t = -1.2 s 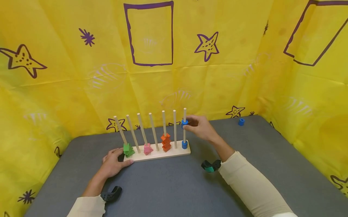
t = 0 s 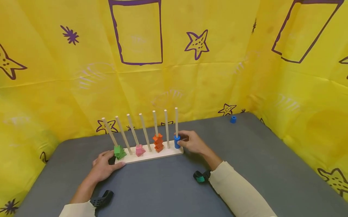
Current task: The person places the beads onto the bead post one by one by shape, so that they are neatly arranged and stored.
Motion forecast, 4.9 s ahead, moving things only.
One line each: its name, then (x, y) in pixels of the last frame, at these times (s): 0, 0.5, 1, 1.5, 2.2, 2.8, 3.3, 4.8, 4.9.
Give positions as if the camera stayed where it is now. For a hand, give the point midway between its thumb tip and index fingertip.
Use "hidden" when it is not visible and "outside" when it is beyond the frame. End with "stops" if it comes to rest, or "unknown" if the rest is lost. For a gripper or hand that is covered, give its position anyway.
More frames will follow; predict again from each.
blue cylindrical bead: (233, 120) (233, 120) (233, 120) (233, 120) (233, 120) (233, 120) (234, 119) (209, 101) (205, 101)
right hand: (174, 139) (174, 140) (179, 135) (197, 122) (225, 114) (232, 113) (232, 118) (207, 99) (202, 99)

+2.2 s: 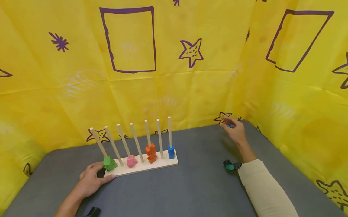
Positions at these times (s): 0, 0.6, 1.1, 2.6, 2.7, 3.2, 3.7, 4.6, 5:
blue cylindrical bead: (230, 127) (230, 127) (230, 127) (202, 111) (197, 110) (172, 111) (167, 115) (168, 137) (169, 143)
right hand: (220, 121) (228, 121) (228, 126) (201, 108) (196, 107) (173, 108) (166, 112) (167, 135) (168, 140)

